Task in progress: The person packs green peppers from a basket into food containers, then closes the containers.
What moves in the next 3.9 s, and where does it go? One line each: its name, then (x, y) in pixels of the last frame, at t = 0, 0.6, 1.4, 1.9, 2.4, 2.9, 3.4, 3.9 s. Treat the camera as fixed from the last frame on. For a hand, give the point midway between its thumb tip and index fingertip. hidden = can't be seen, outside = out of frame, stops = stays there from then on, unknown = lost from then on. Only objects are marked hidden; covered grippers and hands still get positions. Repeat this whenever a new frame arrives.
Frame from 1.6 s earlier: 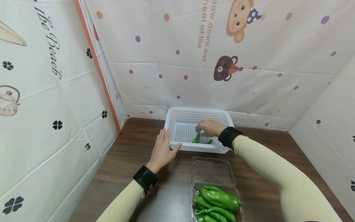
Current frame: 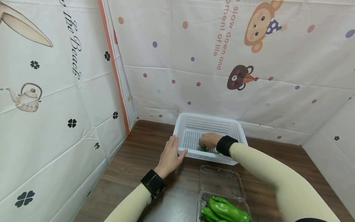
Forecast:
small green peppers: (204, 149) (204, 148) (209, 146) (212, 146) (213, 146) (216, 145) (223, 146) (233, 167)
left hand: (183, 144) (183, 144) (184, 145) (186, 146) (192, 148) (201, 154) (204, 160) (211, 171)
right hand: (208, 151) (208, 150) (212, 148) (215, 148) (218, 146) (221, 143) (226, 143) (237, 163)

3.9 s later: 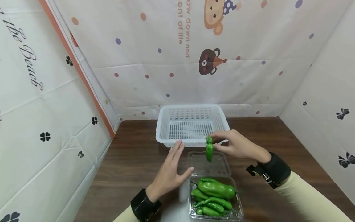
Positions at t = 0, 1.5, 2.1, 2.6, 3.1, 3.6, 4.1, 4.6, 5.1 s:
small green peppers: (209, 150) (232, 181) (217, 187) (209, 193) (206, 197) (207, 196) (210, 196) (220, 196) (220, 196)
right hand: (212, 145) (232, 178) (219, 185) (209, 191) (205, 196) (205, 195) (210, 185) (232, 161) (230, 166)

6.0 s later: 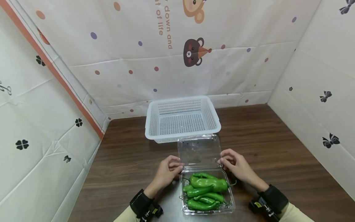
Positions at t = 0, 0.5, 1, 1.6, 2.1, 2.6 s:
clear plastic clamshell container: (205, 180) (204, 176) (205, 173) (204, 174) stops
left hand: (183, 166) (182, 164) (181, 160) (185, 175) (186, 179) (184, 180)
right hand: (223, 160) (224, 157) (225, 156) (226, 164) (226, 173) (225, 177)

